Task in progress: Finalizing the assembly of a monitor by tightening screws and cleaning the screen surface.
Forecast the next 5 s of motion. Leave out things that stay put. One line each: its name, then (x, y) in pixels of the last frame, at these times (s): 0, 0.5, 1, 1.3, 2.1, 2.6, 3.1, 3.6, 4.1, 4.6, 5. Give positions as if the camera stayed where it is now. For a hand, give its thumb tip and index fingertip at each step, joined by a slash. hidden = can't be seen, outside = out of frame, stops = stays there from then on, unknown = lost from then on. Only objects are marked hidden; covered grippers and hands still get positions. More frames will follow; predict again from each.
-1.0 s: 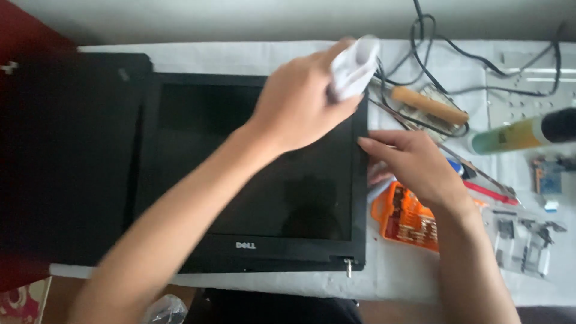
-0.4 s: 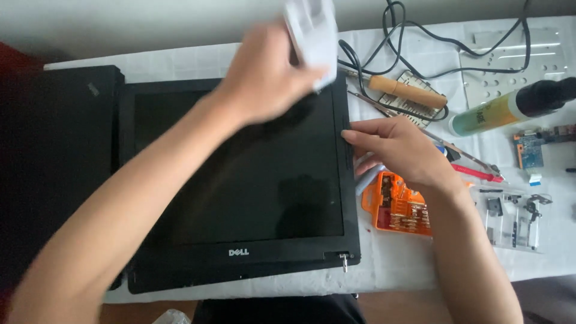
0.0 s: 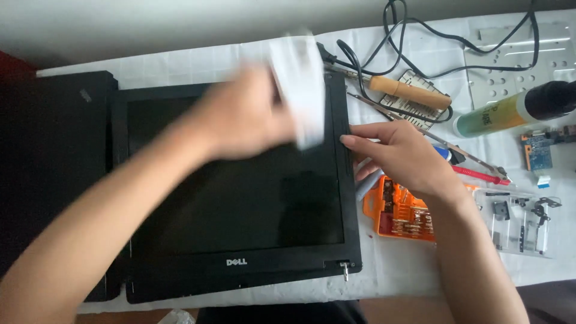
folded white cleaning cloth: (300, 88) (304, 131) (297, 171) (280, 114) (293, 239) (287, 259) (265, 292) (264, 257) (252, 295) (240, 231) (190, 69)
left hand: (313, 128)/(302, 115) (308, 167)/(304, 156) (290, 200)/(305, 185) (283, 139)/(290, 127) (284, 241)/(301, 224) (273, 264)/(289, 241) (262, 272)/(273, 254) (256, 242)/(267, 235) (237, 266)/(255, 254) (227, 219)/(247, 196) (211, 105)/(210, 92)
right hand: (344, 139)/(343, 160) (346, 139)/(346, 158) (346, 137)/(351, 161) (348, 140)/(342, 155) (352, 140)/(346, 146) (353, 142)/(351, 157) (352, 139)/(351, 155) (351, 139)/(353, 154) (352, 138)/(350, 150) (350, 140)/(350, 153) (352, 139)/(351, 145)

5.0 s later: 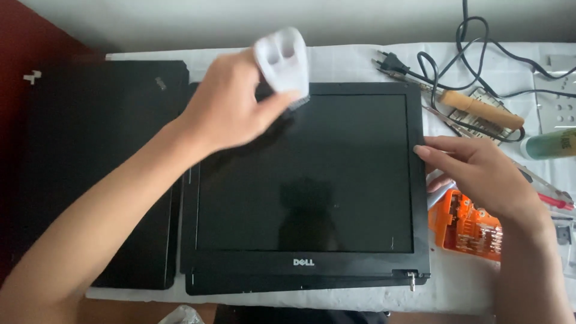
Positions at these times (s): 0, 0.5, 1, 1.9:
folded white cleaning cloth: (284, 65) (275, 77) (273, 129) (282, 238)
left hand: (299, 102)/(298, 89) (284, 118)/(282, 105) (280, 164)/(278, 156) (262, 238)/(285, 227)
right hand: (419, 150)/(411, 156) (417, 149)/(425, 178) (407, 150)/(427, 171) (412, 144)/(411, 160)

